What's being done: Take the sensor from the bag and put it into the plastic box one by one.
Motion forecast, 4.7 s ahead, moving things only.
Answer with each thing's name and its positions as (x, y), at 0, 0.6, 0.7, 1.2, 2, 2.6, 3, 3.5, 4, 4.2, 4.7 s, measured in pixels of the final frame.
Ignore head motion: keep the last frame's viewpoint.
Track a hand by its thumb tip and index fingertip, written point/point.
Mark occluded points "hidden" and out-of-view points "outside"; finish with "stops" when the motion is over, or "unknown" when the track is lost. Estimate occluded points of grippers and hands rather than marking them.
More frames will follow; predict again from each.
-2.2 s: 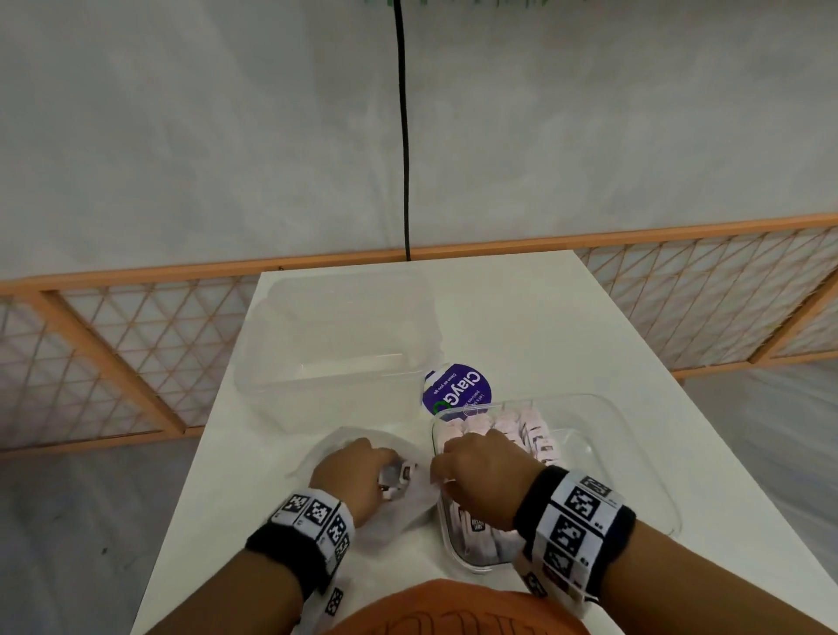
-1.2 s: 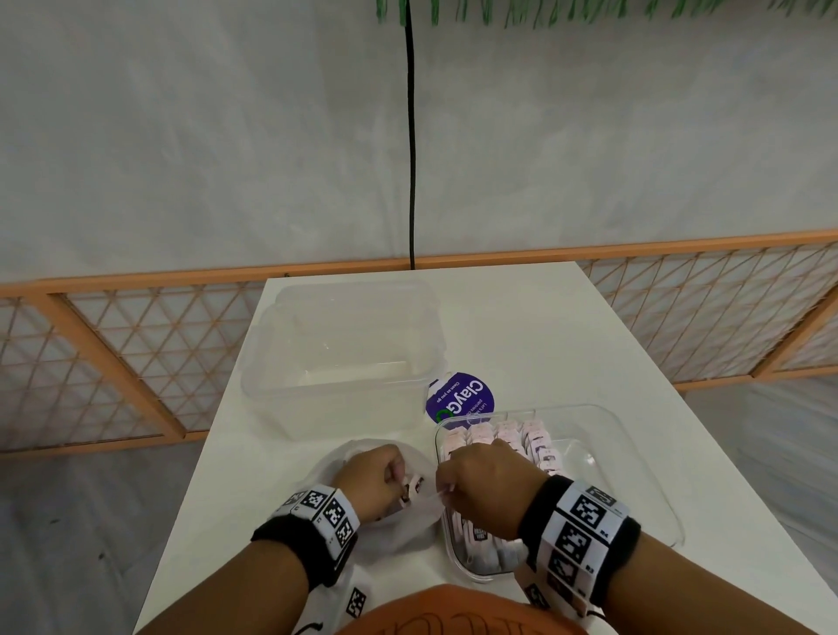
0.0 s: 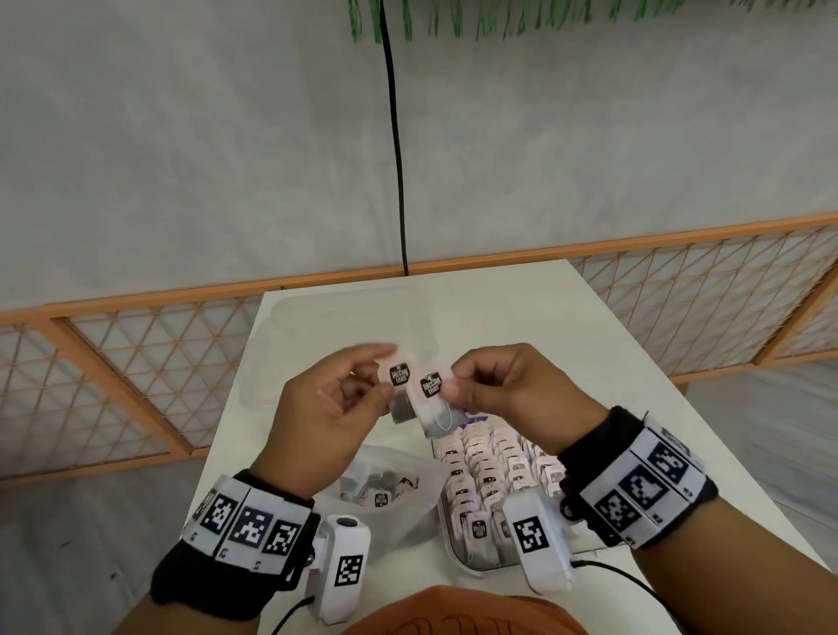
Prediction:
small pink-white sensor packet: (429, 397) (429, 380) (431, 381) (542, 413) (575, 517) (573, 515) (569, 516) hidden hidden hidden hidden
small pink-white sensor packet: hidden hidden hidden hidden hidden hidden hidden hidden (384, 481) (392, 454) (438, 415)
left hand: (393, 390)/(396, 350) (408, 379)/(399, 318) (418, 379)/(401, 314) (432, 420)/(438, 357) (380, 480)/(385, 459) (376, 484)/(379, 467) (352, 478)/(366, 468) (390, 503)/(389, 484) (387, 478)/(376, 484) (379, 447)/(373, 447) (399, 494)/(402, 476)
right hand: (440, 386)/(449, 399) (436, 368)/(451, 379) (435, 370)/(451, 381) (531, 413)/(541, 420) (579, 527)/(583, 522) (570, 513)/(581, 488) (525, 451)/(522, 430) (427, 503)/(387, 474) (419, 479)/(434, 470) (400, 462)/(408, 450) (453, 416)/(461, 414)

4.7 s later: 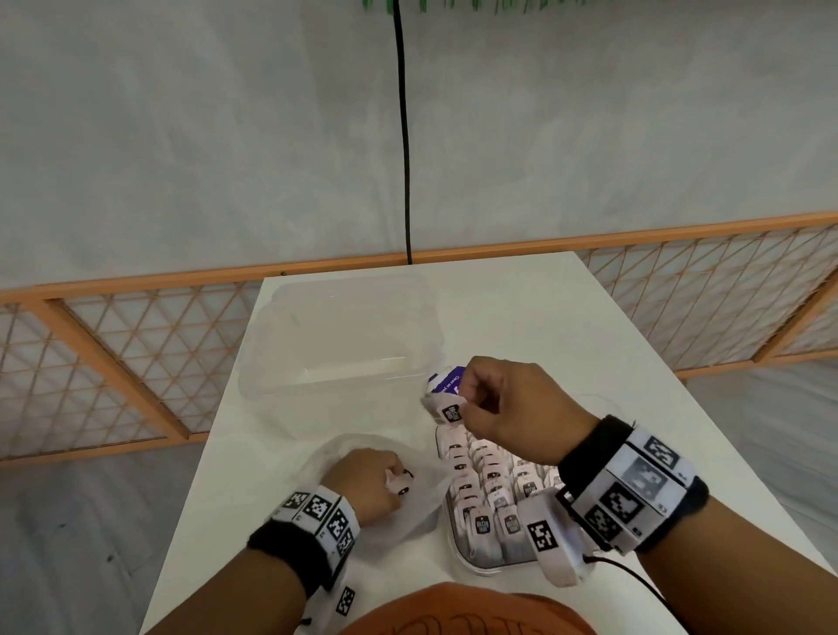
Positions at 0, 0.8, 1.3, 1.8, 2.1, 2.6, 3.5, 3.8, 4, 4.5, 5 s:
small pink-white sensor packet: (446, 410) (471, 441) (443, 434) (427, 399) (422, 402) (424, 387) (518, 386) (472, 417) (462, 411) (536, 409) (591, 516)
small pink-white sensor packet: (398, 482) (394, 457) (364, 399) (414, 375) (412, 373) (423, 352) (522, 361) (474, 393) (460, 388) (417, 390) (378, 453)
left hand: (401, 488)/(404, 469) (380, 463)/(373, 455) (381, 387)/(379, 404) (412, 368)/(431, 385) (394, 356)/(411, 378) (402, 345)/(421, 362) (469, 401)/(458, 338) (476, 411)/(465, 411) (450, 408)/(448, 407) (411, 395)/(407, 400) (372, 459)/(371, 454)
right hand: (461, 412)/(470, 410) (483, 436)/(477, 433) (446, 421)/(459, 419) (425, 386)/(432, 385) (420, 390)/(429, 389) (425, 364)/(446, 374) (512, 394)/(518, 394) (462, 427)/(477, 427) (454, 413)/(480, 415) (540, 411)/(546, 418) (607, 511)/(606, 518)

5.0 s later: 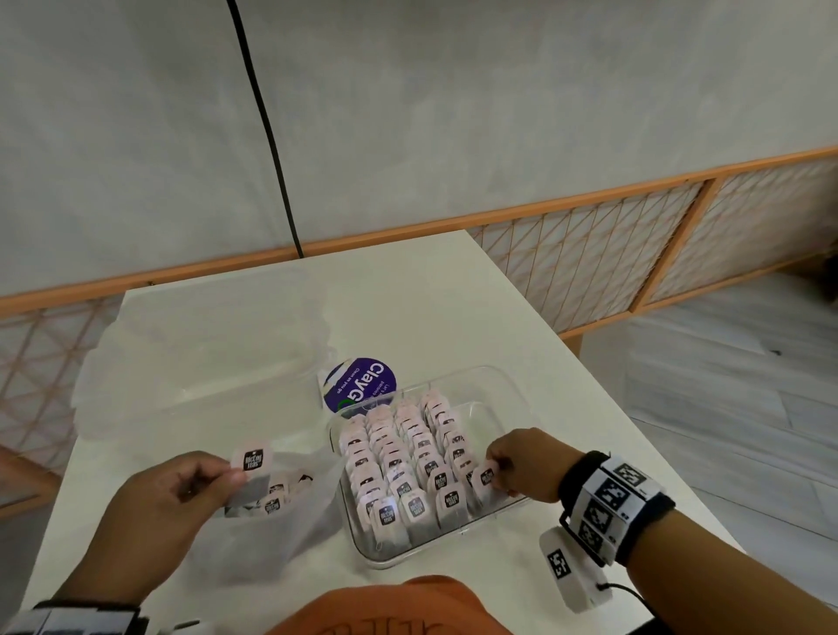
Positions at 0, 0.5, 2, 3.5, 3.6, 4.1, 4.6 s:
small pink-white sensor packet: (486, 482) (360, 410) (467, 372) (473, 427) (474, 425) (480, 479) (434, 435)
small pink-white sensor packet: (250, 471) (346, 382) hidden hidden hidden hidden hidden
left hand: (241, 479)/(242, 474) (326, 398)/(327, 406) (237, 516)/(239, 495) (205, 556)/(215, 547) (204, 557)/(214, 549) (206, 560)/(216, 551) (257, 501)/(245, 499)
right hand: (499, 474)/(500, 480) (362, 416)/(396, 418) (472, 378)/(469, 376) (474, 429)/(468, 428) (475, 428)/(470, 428) (487, 482)/(500, 478) (438, 440)/(467, 446)

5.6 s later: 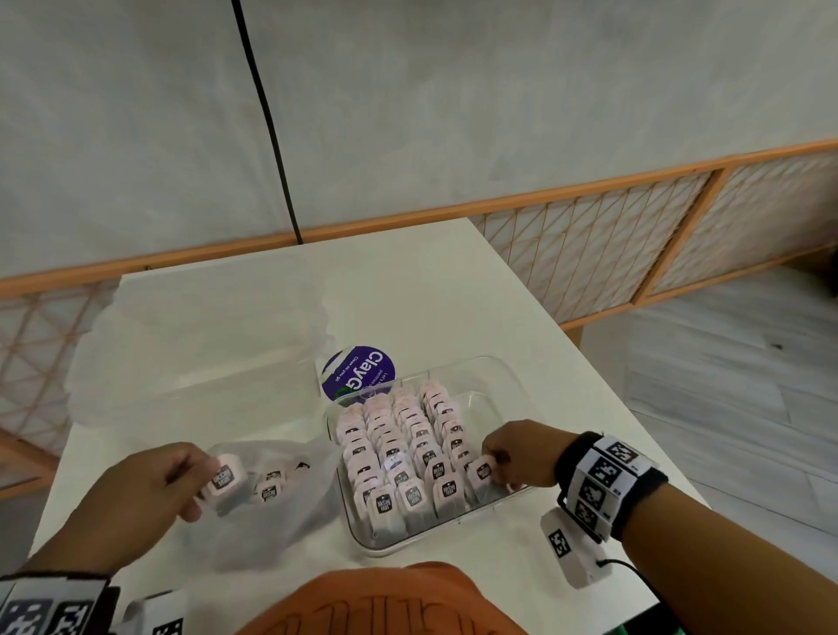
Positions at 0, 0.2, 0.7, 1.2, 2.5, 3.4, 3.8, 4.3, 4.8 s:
small pink-white sensor packet: (224, 482) (218, 488) (217, 498) (215, 501) (214, 506) (295, 429) (325, 428) (330, 417) (281, 442)
small pink-white sensor packet: hidden hidden hidden hidden hidden hidden hidden (261, 457) (235, 431)
left hand: (212, 462)/(210, 490) (206, 474)/(207, 501) (202, 491)/(204, 513) (199, 491)/(203, 511) (200, 502)/(203, 525) (271, 416)/(274, 437) (266, 500)/(273, 474) (268, 450)/(245, 461) (249, 416)/(240, 379)
right hand: (497, 473)/(506, 473) (487, 492)/(494, 481) (478, 476)/(481, 456) (474, 491)/(481, 463) (448, 395)/(452, 396) (282, 442)/(278, 429) (321, 427)/(313, 435) (326, 414)/(315, 423) (269, 436)/(280, 428)

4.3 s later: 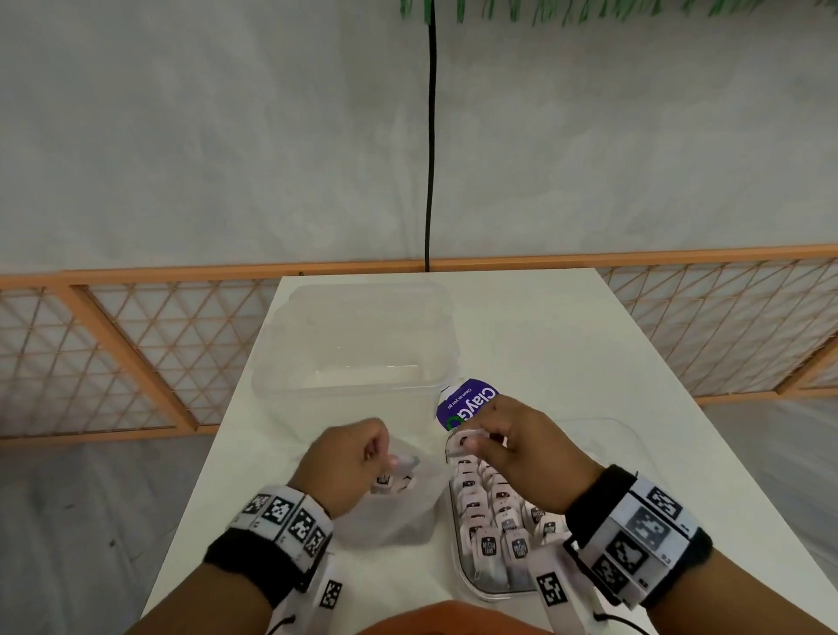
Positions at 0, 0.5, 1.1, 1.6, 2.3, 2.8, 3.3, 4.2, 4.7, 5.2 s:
small pink-white sensor packet: (463, 445) (436, 461) (442, 433) (451, 418) (498, 414) (590, 458) (577, 451) stops
small pink-white sensor packet: (389, 465) (395, 438) (427, 413) hidden hidden hidden hidden hidden hidden hidden
left hand: (395, 460)/(377, 465) (406, 427)/(407, 392) (430, 418)/(456, 347) (440, 409)/(453, 323) (456, 412)/(463, 346) (375, 461)/(384, 444) (371, 476)/(374, 435) (353, 475)/(367, 474) (408, 507)/(404, 442) (413, 487)/(402, 488)
right hand: (462, 441)/(450, 447) (426, 451)/(441, 446) (431, 422)/(460, 416) (452, 406)/(451, 406) (497, 410)/(520, 428) (584, 460)/(612, 458) (581, 458)/(595, 463) (572, 422)/(578, 421) (447, 486)/(439, 490) (474, 486)/(454, 491)

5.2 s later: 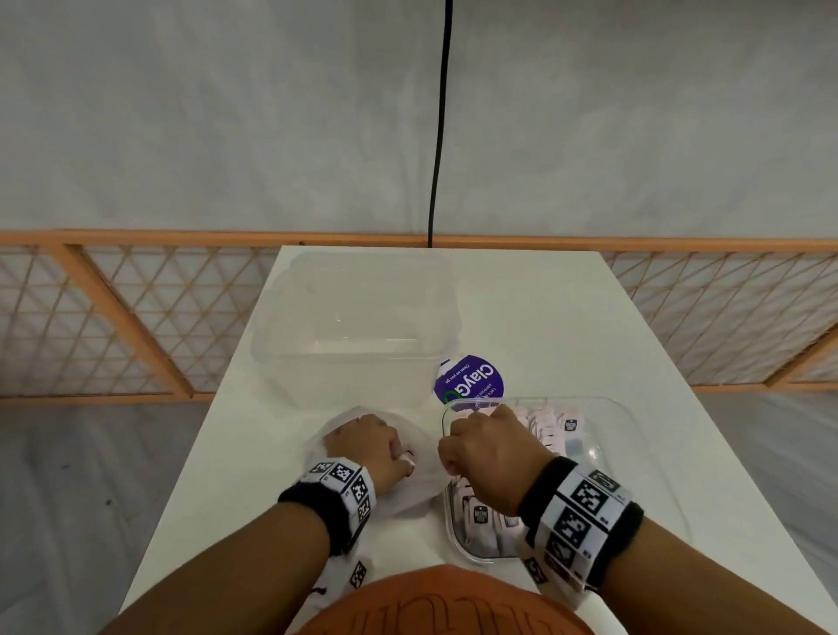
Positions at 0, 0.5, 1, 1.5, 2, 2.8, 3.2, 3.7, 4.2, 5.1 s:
small pink-white sensor packet: hidden hidden (403, 437) (448, 390) (438, 392) (536, 379) (599, 460) (580, 446) (578, 442) hidden
small pink-white sensor packet: hidden (405, 466) (375, 412) (358, 391) (389, 367) (374, 383) (363, 412) (349, 418) (350, 418) (375, 415)
left hand: (408, 456)/(397, 456) (413, 474)/(408, 452) (408, 427)/(410, 414) (390, 392)/(392, 388) (422, 361)/(435, 334) (391, 380)/(417, 365) (379, 409)/(402, 393) (373, 418)/(388, 397) (376, 416)/(388, 397) (373, 420)/(401, 373)
right hand: (470, 456)/(449, 460) (468, 460)/(447, 464) (409, 437)/(412, 405) (441, 380)/(451, 386) (436, 381)/(453, 384) (531, 367)/(533, 362) (600, 444)/(599, 441) (584, 434)/(591, 441) (580, 443)/(587, 437) (550, 396)/(550, 382)

